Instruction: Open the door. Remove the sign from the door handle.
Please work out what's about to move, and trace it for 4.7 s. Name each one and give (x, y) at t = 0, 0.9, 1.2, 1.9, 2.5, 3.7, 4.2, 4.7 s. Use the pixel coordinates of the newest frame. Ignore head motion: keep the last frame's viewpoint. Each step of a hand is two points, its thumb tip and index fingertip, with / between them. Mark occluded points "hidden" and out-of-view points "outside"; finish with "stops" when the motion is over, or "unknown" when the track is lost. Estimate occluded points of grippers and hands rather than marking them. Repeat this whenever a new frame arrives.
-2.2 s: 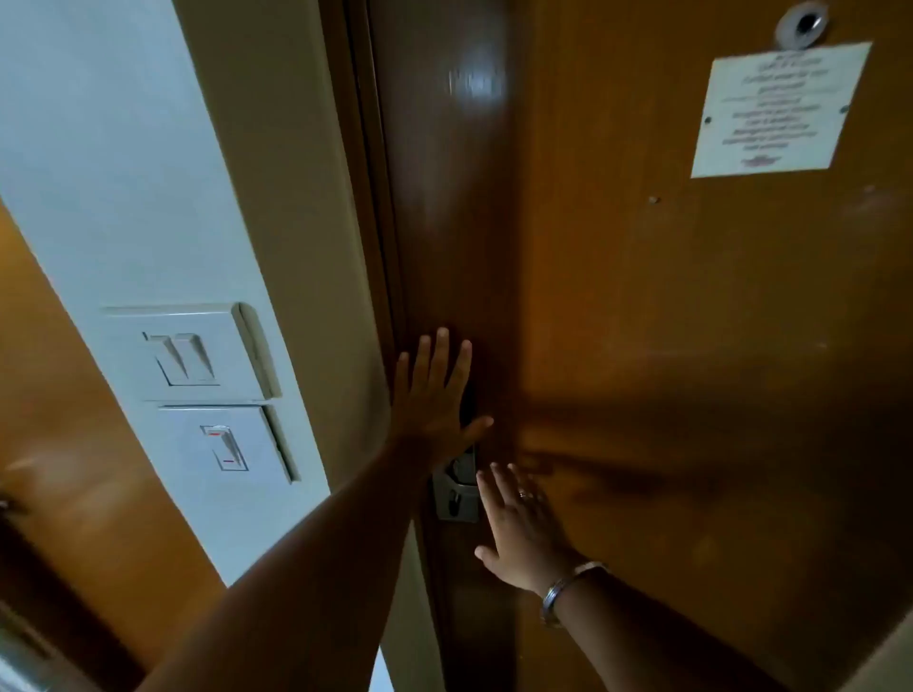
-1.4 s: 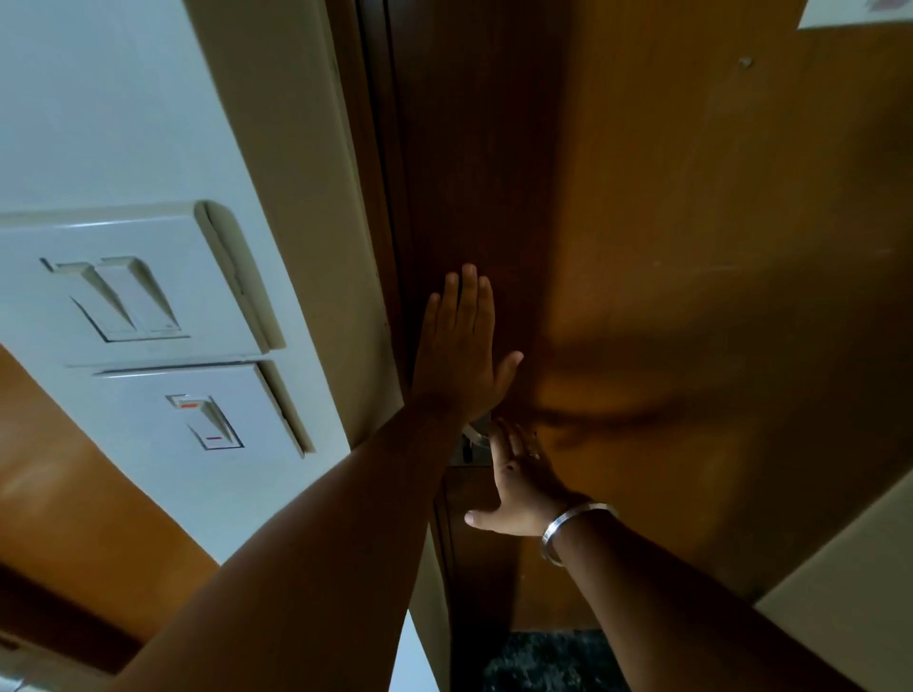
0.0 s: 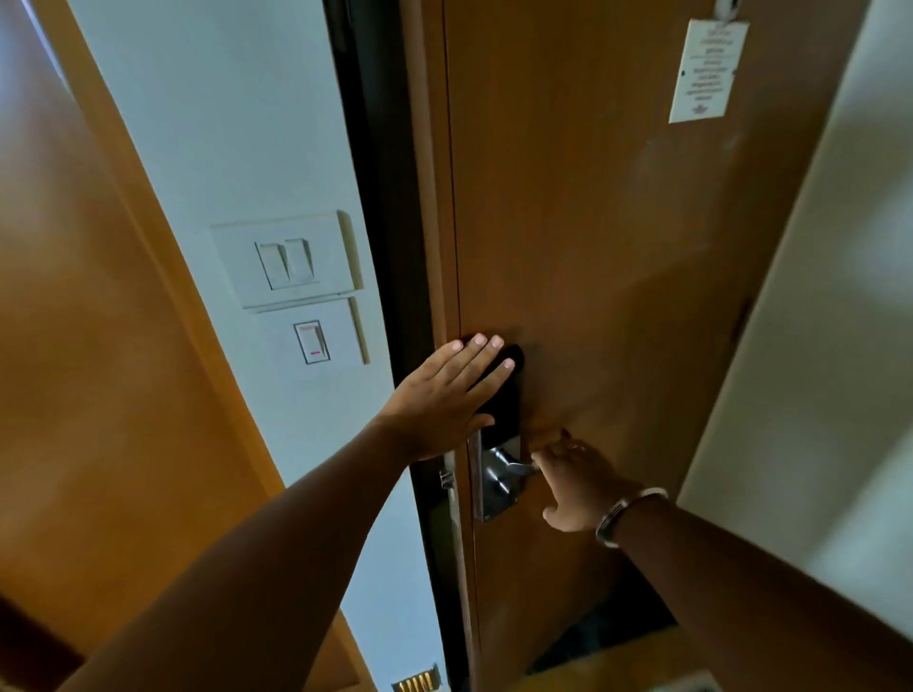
brown wooden door: (606, 328) (818, 342) outside outside outside outside stops
white do-not-disturb hanger sign: hidden outside outside outside outside (885, 469) outside outside
left hand: (492, 415)/(506, 358) (669, 577)/(714, 504) (783, 632)/(790, 580) outside outside outside outside outside
right hand: (548, 511)/(536, 461) (899, 621)/(873, 518) (875, 511)/(884, 423) outside outside outside outside unknown

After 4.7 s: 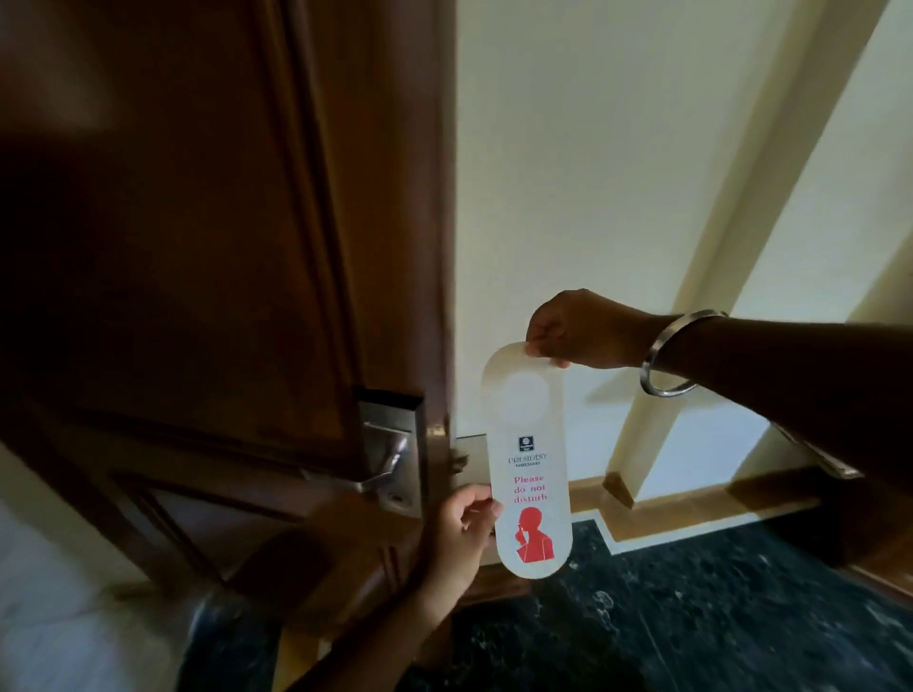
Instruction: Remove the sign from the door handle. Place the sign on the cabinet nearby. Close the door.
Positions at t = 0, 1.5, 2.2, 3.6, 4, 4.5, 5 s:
brown wooden door: (214, 314) (214, 314) (283, 398) outside outside outside outside
white do-not-disturb hanger sign: (526, 461) (504, 469) (523, 415) hidden hidden hidden hidden
left hand: (502, 502)/(497, 497) (493, 498)/(487, 499) (446, 434)/(430, 432) (258, 487)/(170, 420) outside unknown
right hand: (529, 349)/(542, 358) (514, 461)/(511, 460) (478, 425)/(466, 413) (260, 535)/(226, 503) outside outside unknown

